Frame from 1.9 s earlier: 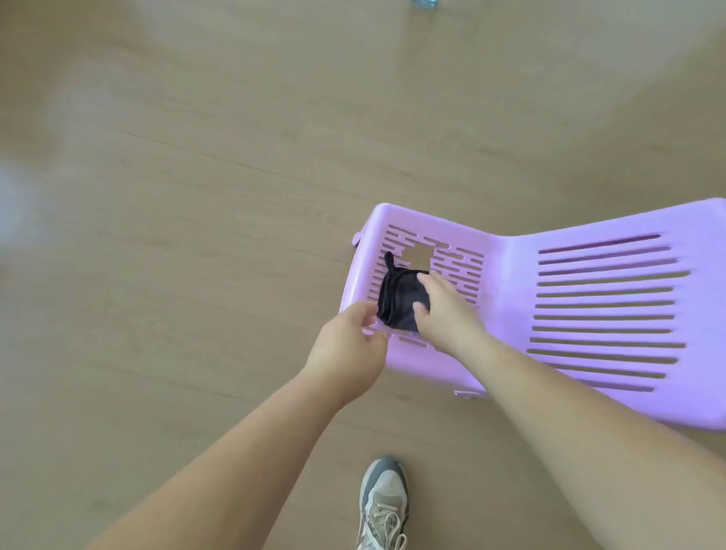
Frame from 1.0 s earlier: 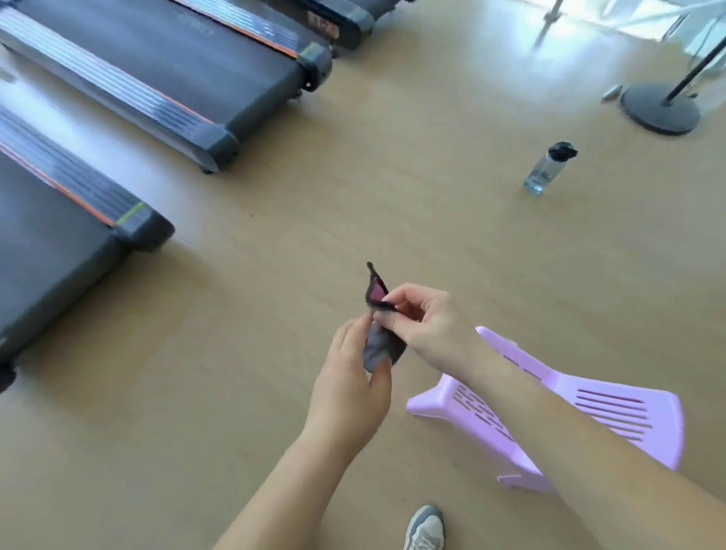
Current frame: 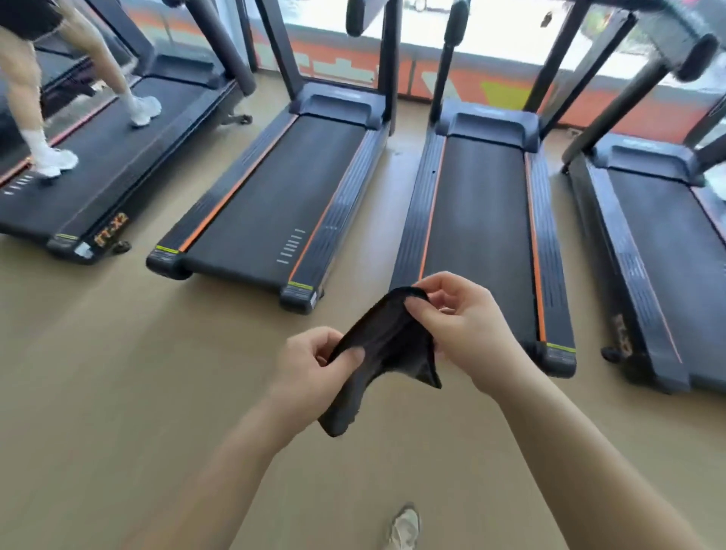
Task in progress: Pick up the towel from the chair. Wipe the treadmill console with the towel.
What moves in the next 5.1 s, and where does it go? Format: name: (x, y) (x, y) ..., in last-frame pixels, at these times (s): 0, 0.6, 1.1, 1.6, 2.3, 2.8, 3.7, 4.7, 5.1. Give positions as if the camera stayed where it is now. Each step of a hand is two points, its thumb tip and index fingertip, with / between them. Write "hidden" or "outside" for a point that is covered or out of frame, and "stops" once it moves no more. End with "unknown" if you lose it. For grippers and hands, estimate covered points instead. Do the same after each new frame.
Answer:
black and maroon towel: (382, 346) (274, 157) (200, 68) (224, 5) outside outside outside stops
left hand: (358, 353)/(355, 360) (259, 138)/(265, 142) (202, 56)/(201, 67) (227, 15)/(229, 8) outside outside outside stops
right hand: (408, 298)/(409, 298) (287, 135)/(291, 135) (200, 42)/(205, 41) outside outside outside outside stops

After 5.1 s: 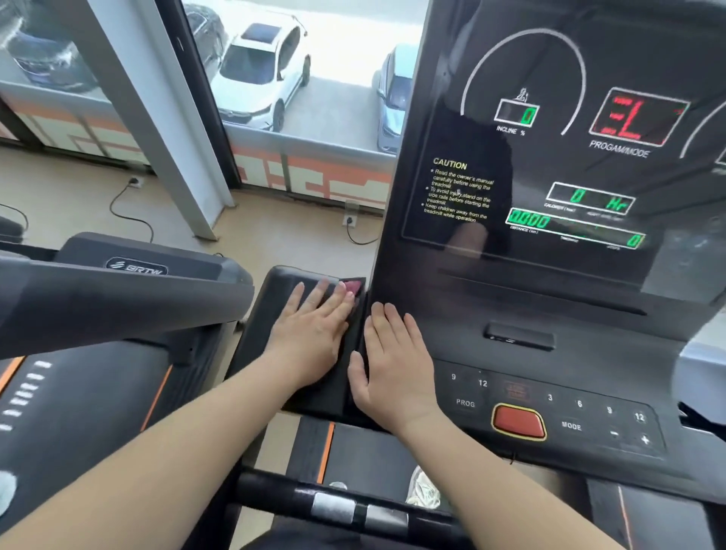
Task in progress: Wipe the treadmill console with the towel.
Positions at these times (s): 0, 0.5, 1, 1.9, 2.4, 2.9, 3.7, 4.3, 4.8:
black and maroon towel: (344, 308) (349, 317) (344, 328) (316, 351) (314, 345) (291, 341) (314, 327) (317, 339) (317, 346)
left hand: (342, 318)/(349, 287) (349, 336)/(355, 303) (350, 365)/(351, 338) (333, 394)/(341, 366) (305, 332)/(316, 325) (312, 373)/(312, 363) (306, 330)/(310, 294) (305, 363)/(317, 327) (302, 396)/(317, 369)
right hand: (359, 355)/(374, 321) (369, 350)/(379, 330) (374, 350)/(377, 327) (372, 344)/(376, 324) (366, 335)/(372, 327) (355, 348)/(376, 319) (356, 350)/(375, 317) stops

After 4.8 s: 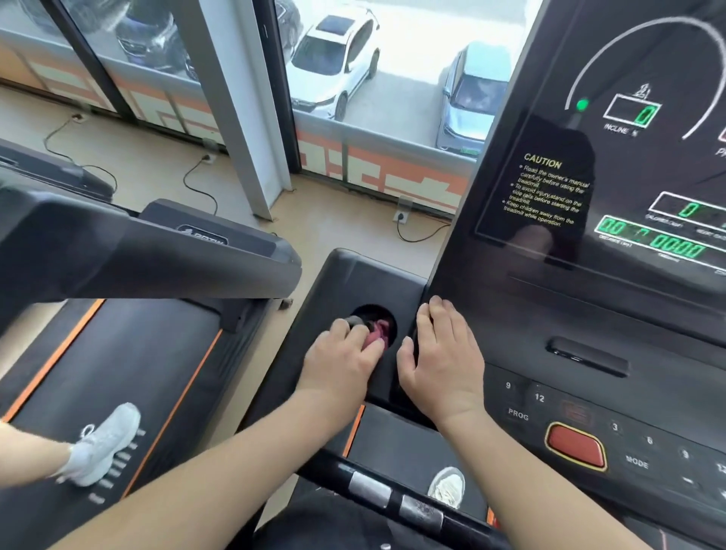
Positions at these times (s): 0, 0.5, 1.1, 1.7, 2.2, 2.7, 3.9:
black and maroon towel: (370, 331) (387, 336) (355, 262) (409, 292) (387, 285) (399, 283) (349, 278)
left hand: (350, 376)/(368, 354) (379, 327)/(391, 330) (358, 273)/(346, 246) (396, 327)/(402, 297) (376, 296)/(373, 278) (398, 307)/(392, 287) (335, 281)/(336, 261)
right hand: (415, 340)/(432, 311) (415, 340)/(432, 312) (416, 337)/(431, 311) (419, 336)/(431, 309) (406, 342)/(428, 314) (400, 399)/(427, 308) (394, 391)/(424, 305)

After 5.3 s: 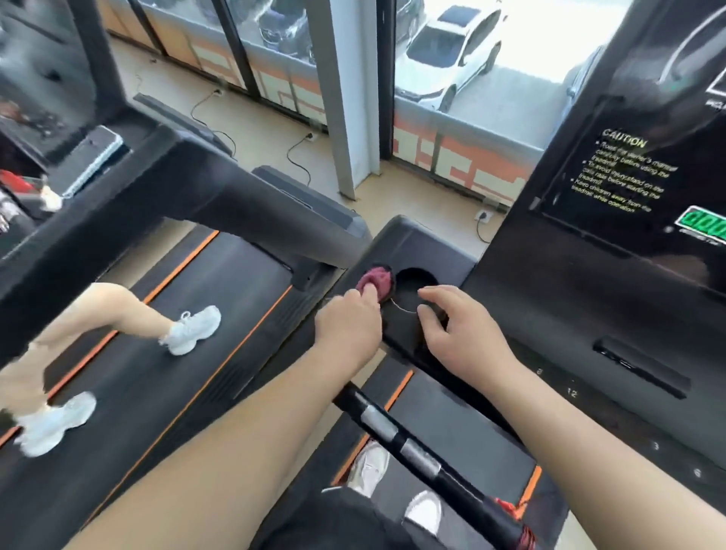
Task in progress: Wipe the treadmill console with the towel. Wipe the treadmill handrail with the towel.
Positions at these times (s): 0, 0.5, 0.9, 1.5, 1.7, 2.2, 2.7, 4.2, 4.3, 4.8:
black and maroon towel: (373, 286) (377, 344) (380, 314) (366, 248) (381, 230) (385, 238) (353, 265) (311, 314) (317, 305) (322, 332)
left hand: (372, 302)/(367, 287) (386, 332)/(389, 293) (369, 290)/(373, 242) (311, 291)/(321, 269) (304, 298)/(314, 278) (301, 310)/(310, 289) (283, 320)/(290, 307) (255, 424)/(234, 398) (255, 423)/(234, 395) (257, 420)/(232, 390)
right hand: (423, 306)/(418, 292) (378, 317)/(380, 342) (379, 254)/(373, 286) (368, 237)/(375, 245) (379, 239)/(375, 228) (385, 255)/(386, 220) (344, 278)/(344, 251) (311, 318)/(298, 302) (311, 315)/(306, 292) (304, 314)/(325, 308)

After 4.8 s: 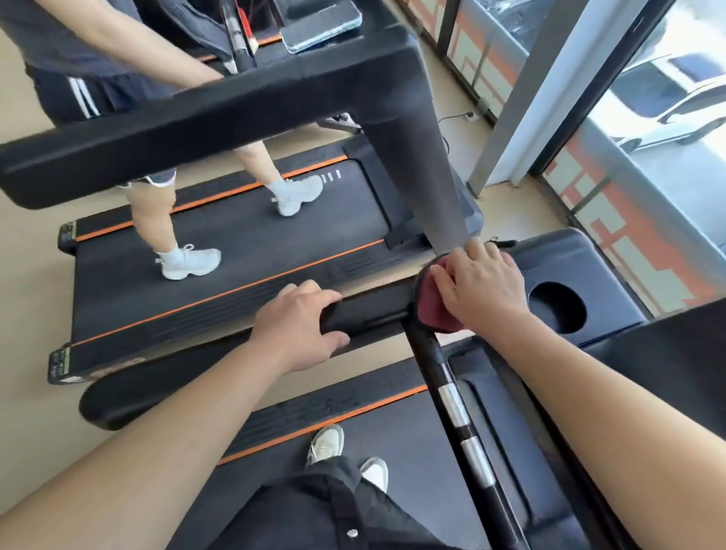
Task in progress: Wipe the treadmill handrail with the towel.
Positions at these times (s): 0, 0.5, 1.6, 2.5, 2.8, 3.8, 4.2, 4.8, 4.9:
black and maroon towel: (445, 293) (452, 273) (470, 272) (352, 319) (375, 307) (274, 343) (233, 354) (244, 351) (242, 350)
left hand: (351, 332)/(340, 294) (349, 330)/(339, 295) (349, 332)/(332, 279) (241, 383)/(243, 311) (211, 403)/(219, 333) (110, 423)/(107, 364) (104, 421)/(103, 370) (110, 422)/(107, 364) (110, 421)/(108, 364)
right hand: (441, 267)/(459, 273) (449, 253)/(459, 268) (432, 258)/(440, 275) (311, 329)/(317, 306) (328, 302)/(338, 307) (214, 329)/(237, 343) (186, 343)/(208, 346) (189, 338)/(217, 346) (177, 337)/(207, 353)

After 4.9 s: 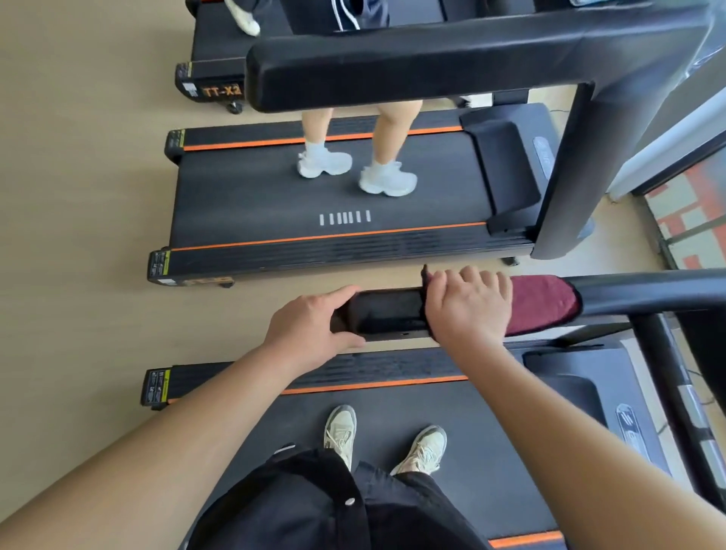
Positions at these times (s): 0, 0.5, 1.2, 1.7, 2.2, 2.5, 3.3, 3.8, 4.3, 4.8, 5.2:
black and maroon towel: (510, 303) (525, 305) (476, 309) (445, 315) (407, 316) (363, 318) (361, 317) (396, 311) (398, 310) (384, 314) (384, 316)
left hand: (365, 336)/(360, 283) (366, 338)/(358, 282) (349, 337)/(338, 273) (336, 338)/(333, 272) (476, 339)/(475, 283) (395, 335)/(393, 286) (360, 336)/(372, 295) (450, 322)/(444, 283) (476, 294)/(452, 281) (448, 284)/(432, 283) (416, 333)/(432, 299)
right hand: (445, 275)/(447, 296) (472, 279)/(478, 296) (413, 291)/(423, 298) (379, 309)/(398, 288) (518, 332)/(524, 296) (502, 331)/(510, 276) (471, 324)/(490, 281) (467, 322)/(486, 288) (470, 326)/(490, 286) stops

